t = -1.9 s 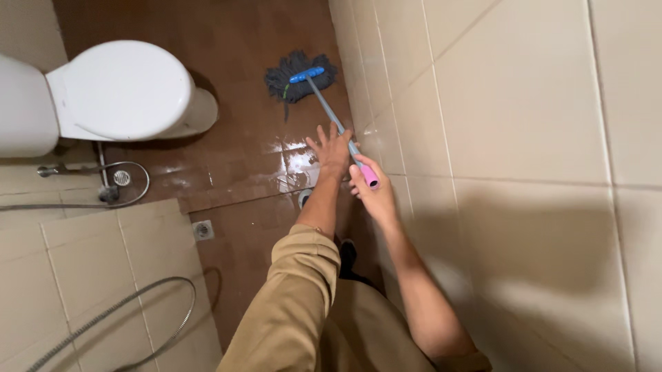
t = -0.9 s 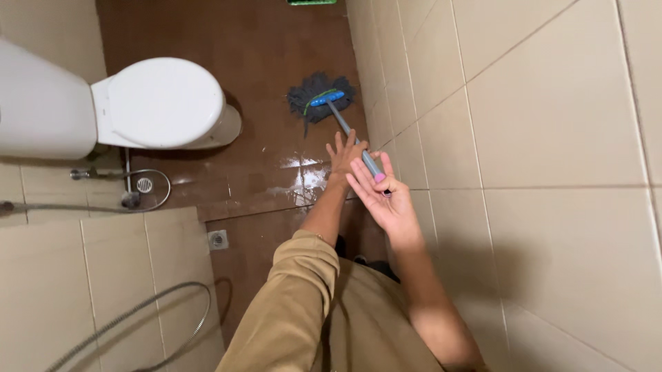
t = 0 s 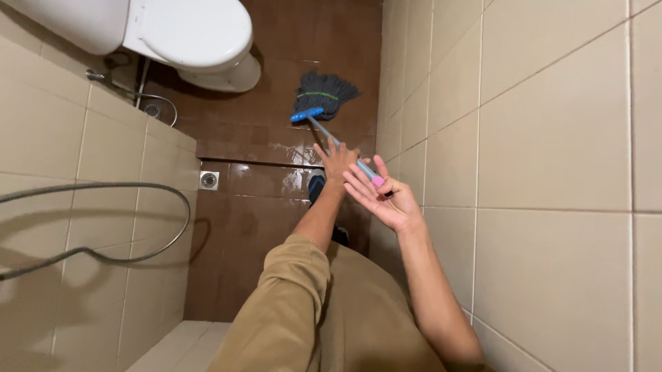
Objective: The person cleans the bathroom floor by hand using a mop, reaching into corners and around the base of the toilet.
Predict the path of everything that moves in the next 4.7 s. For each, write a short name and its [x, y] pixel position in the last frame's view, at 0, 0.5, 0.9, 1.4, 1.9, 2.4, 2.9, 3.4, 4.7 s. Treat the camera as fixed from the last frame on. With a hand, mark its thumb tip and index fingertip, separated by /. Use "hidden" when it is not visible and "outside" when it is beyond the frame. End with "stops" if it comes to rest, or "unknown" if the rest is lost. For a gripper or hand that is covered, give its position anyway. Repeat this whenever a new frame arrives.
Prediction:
string mop with blue clamp and grey handle: [313, 120] [294, 122] [278, 82] [263, 19] outside [253, 12] [284, 64] [315, 109] [321, 41]
left hand: [368, 162]/[357, 154] [355, 169]/[348, 160] [338, 145]/[332, 135] [315, 95]/[311, 84] [303, 78]/[299, 64] [299, 81]/[302, 73] [329, 114]/[325, 100] [368, 137]/[370, 116] [360, 80]/[366, 69]
right hand: [380, 191]/[377, 155] [360, 189]/[356, 157] [340, 161]/[337, 128] [308, 93]/[310, 70] [296, 68]/[299, 44] [297, 79]/[301, 54] [329, 102]/[327, 87] [382, 113]/[398, 99] [359, 18]/outside

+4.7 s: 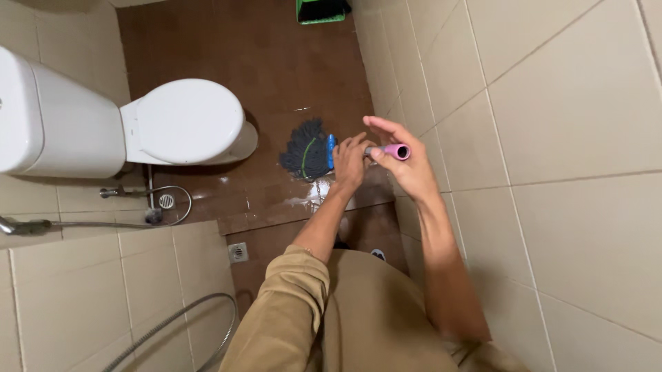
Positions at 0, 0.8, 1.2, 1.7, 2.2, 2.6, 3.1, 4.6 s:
string mop with blue clamp and grey handle: [330, 152] [306, 136] [287, 157] [260, 183] [230, 191] [203, 195] [161, 200] [240, 200]
left hand: [371, 160]/[374, 147] [357, 148]/[354, 135] [338, 152]/[339, 140] [331, 167]/[329, 154] [295, 168]/[295, 162] [270, 171]/[272, 165] [234, 188]/[232, 177] [310, 187]/[292, 159]
right hand: [373, 153]/[372, 121] [350, 141]/[333, 111] [342, 144]/[321, 116] [347, 153]/[330, 120] [311, 158]/[291, 136] [275, 160]/[259, 139] [219, 183]/[200, 165] [306, 180]/[303, 146]

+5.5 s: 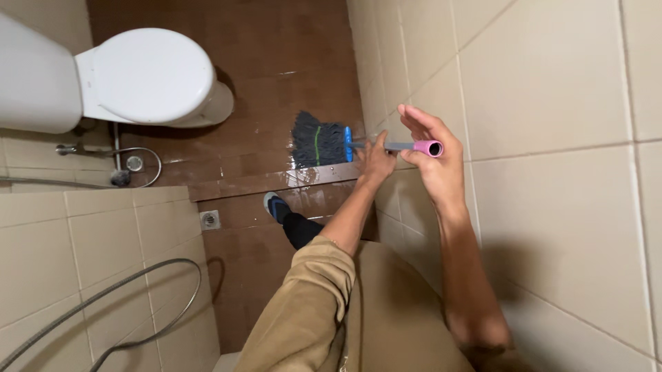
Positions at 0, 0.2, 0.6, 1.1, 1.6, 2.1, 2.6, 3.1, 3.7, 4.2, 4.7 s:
string mop with blue clamp and grey handle: [351, 144] [366, 142] [372, 143] [371, 138] [336, 145] [278, 149] [187, 151] [134, 152] [124, 167] [178, 176] [228, 168]
left hand: [397, 151]/[384, 130] [407, 156]/[397, 132] [409, 158]/[397, 139] [399, 157]/[398, 144] [383, 147]/[383, 136] [338, 148]/[342, 134] [258, 150]/[261, 131] [209, 158]/[209, 136] [214, 161]/[205, 147] [253, 157]/[243, 141] [296, 153]/[287, 136]
right hand: [407, 156]/[407, 109] [420, 161]/[422, 114] [415, 161]/[414, 128] [417, 144]/[415, 126] [417, 126]/[415, 106] [348, 113]/[350, 88] [244, 115]/[268, 72] [184, 131]/[211, 89] [174, 153]/[171, 103] [226, 151]/[209, 100] [294, 155]/[277, 94]

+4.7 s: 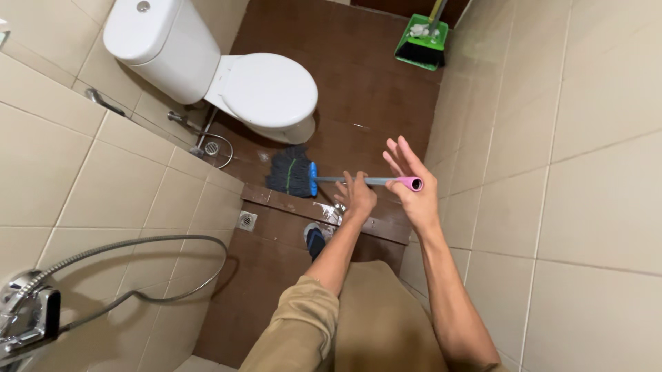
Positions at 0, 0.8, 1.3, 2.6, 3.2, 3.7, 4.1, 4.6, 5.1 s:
string mop with blue clamp and grey handle: [319, 179] [418, 209] [434, 209] [396, 201] [338, 177] [282, 155] [250, 143] [231, 138] [222, 150]
left hand: [368, 191]/[365, 175] [455, 222]/[448, 206] [461, 230]/[457, 215] [430, 215]/[435, 203] [387, 194]/[392, 180] [338, 178]/[345, 169] [308, 174]/[311, 165] [298, 166]/[292, 155] [291, 173]/[284, 158]
right hand: [392, 187]/[401, 138] [480, 225]/[505, 175] [480, 223]/[497, 188] [472, 202]/[477, 192] [430, 170]/[451, 146] [374, 162]/[390, 142] [330, 151]/[344, 135] [289, 141]/[297, 125] [275, 166]/[277, 147]

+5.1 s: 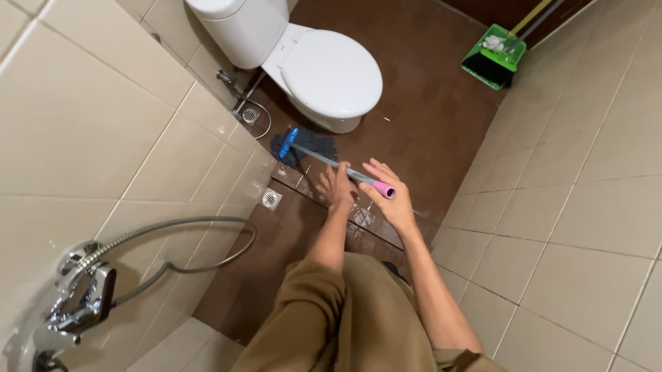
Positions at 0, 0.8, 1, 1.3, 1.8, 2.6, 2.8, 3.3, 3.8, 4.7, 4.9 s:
string mop with blue clamp and grey handle: [296, 146] [349, 192] [366, 193] [403, 194] [471, 225] [454, 221] [457, 212] [459, 189] [464, 133] [461, 122] [466, 134]
left hand: [351, 180]/[348, 163] [396, 199]/[386, 190] [407, 200]/[399, 192] [438, 207]/[430, 200] [490, 243]/[481, 222] [464, 253]/[469, 234] [469, 246]/[475, 230] [469, 229]/[473, 220] [465, 189]/[464, 182] [465, 181]/[458, 166] [482, 177]/[470, 171]
right hand: [362, 187]/[366, 165] [426, 245]/[422, 225] [445, 253]/[442, 234] [486, 261]/[485, 243] [540, 275]/[539, 261] [510, 283]/[513, 269] [514, 275]/[520, 259] [505, 260]/[513, 248] [487, 206]/[494, 200] [473, 195]/[485, 183] [482, 190]/[494, 180]

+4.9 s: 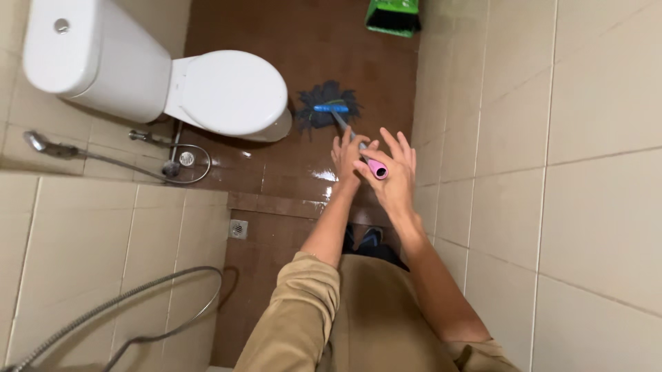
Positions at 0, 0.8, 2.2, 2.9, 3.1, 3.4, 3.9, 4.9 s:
string mop with blue clamp and grey handle: [334, 114] [345, 112] outside outside outside outside outside [313, 48]
left hand: [378, 144]/[369, 141] [376, 148]/[364, 137] outside outside outside outside outside [300, 20]/[287, 24]
right hand: [355, 167]/[364, 152] [365, 163]/[366, 141] outside outside outside outside outside outside

